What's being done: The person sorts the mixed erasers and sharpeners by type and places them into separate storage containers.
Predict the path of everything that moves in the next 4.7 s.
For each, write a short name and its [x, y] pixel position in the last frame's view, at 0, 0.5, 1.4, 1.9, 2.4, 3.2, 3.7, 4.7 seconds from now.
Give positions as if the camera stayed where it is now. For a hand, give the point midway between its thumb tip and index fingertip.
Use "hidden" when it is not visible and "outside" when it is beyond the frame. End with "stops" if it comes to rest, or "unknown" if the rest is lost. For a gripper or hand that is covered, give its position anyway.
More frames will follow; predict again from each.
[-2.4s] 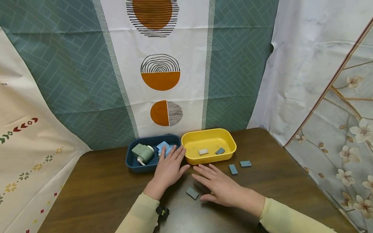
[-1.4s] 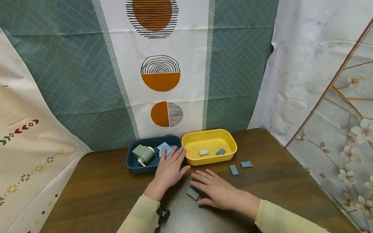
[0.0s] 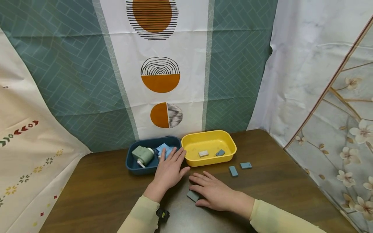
gray eraser: [193, 196] [194, 197] [196, 198] [198, 194] [200, 188] [205, 175] [210, 162] [212, 146]
right hand: [191, 196] [191, 198] [193, 198] [196, 195] [197, 190] [204, 177] [208, 165] [211, 148]

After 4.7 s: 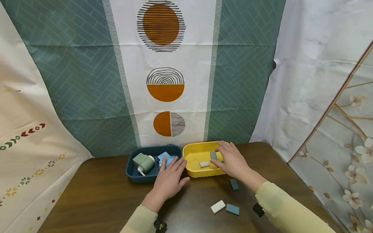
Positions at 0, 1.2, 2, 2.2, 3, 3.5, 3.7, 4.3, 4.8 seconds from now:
right hand: [212, 158] [213, 153] [213, 151] [213, 151] [213, 150] [213, 150] [213, 150] [214, 150] [216, 153]

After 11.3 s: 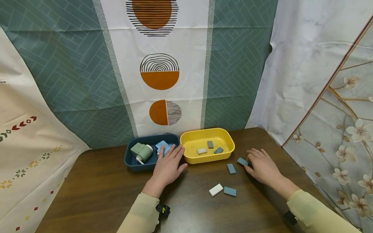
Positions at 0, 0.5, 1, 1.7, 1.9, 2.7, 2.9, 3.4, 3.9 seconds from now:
blue eraser: [242, 162] [243, 159] [242, 157] [241, 152] [240, 151] [235, 146] [233, 145] [228, 143] [224, 141]
right hand: [245, 166] [246, 164] [245, 161] [244, 156] [243, 155] [238, 150] [236, 149] [231, 147] [227, 144]

